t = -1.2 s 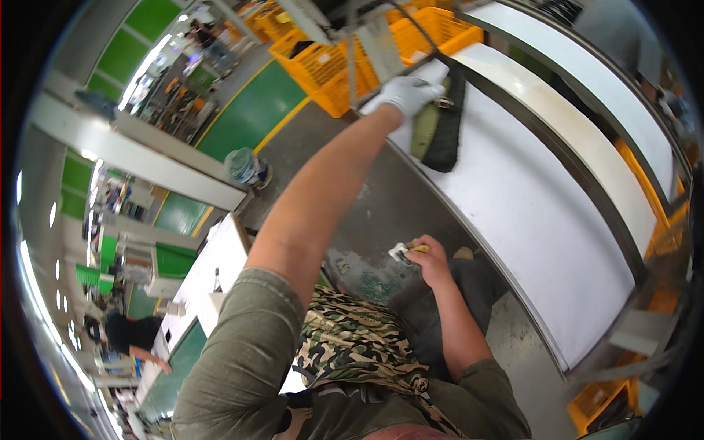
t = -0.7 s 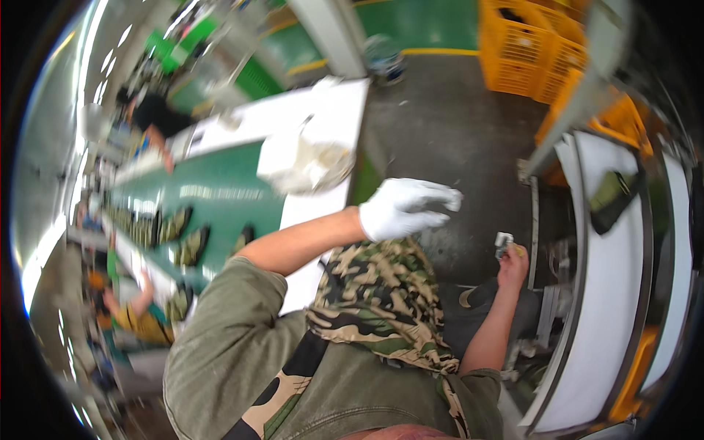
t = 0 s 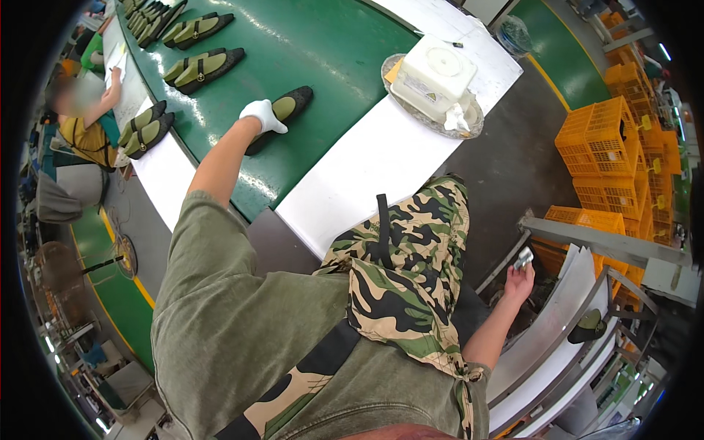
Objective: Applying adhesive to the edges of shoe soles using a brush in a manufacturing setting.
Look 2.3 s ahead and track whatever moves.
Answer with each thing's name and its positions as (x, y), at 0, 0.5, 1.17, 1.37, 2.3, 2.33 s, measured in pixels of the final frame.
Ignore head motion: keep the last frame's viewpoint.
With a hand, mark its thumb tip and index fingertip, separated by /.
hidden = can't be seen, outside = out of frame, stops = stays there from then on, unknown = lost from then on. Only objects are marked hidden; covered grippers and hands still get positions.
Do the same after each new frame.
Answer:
green and black buckled shoe: (277, 117) (330, 114) (533, 279) (541, 281) (561, 314) (560, 313)
yellow-handled adhesive brush: (524, 260) (515, 216) (499, 200) (507, 204) (547, 191) (543, 192)
left hand: (281, 131)/(267, 110) (310, 107)/(329, 97) (453, 214)/(482, 200) (456, 217)/(490, 202) (469, 233)/(494, 199) (471, 231)/(494, 198)
right hand: (530, 264)/(529, 262) (521, 218)/(521, 219) (502, 196)/(507, 199) (511, 203)/(514, 205) (546, 192)/(552, 201) (543, 193)/(550, 203)

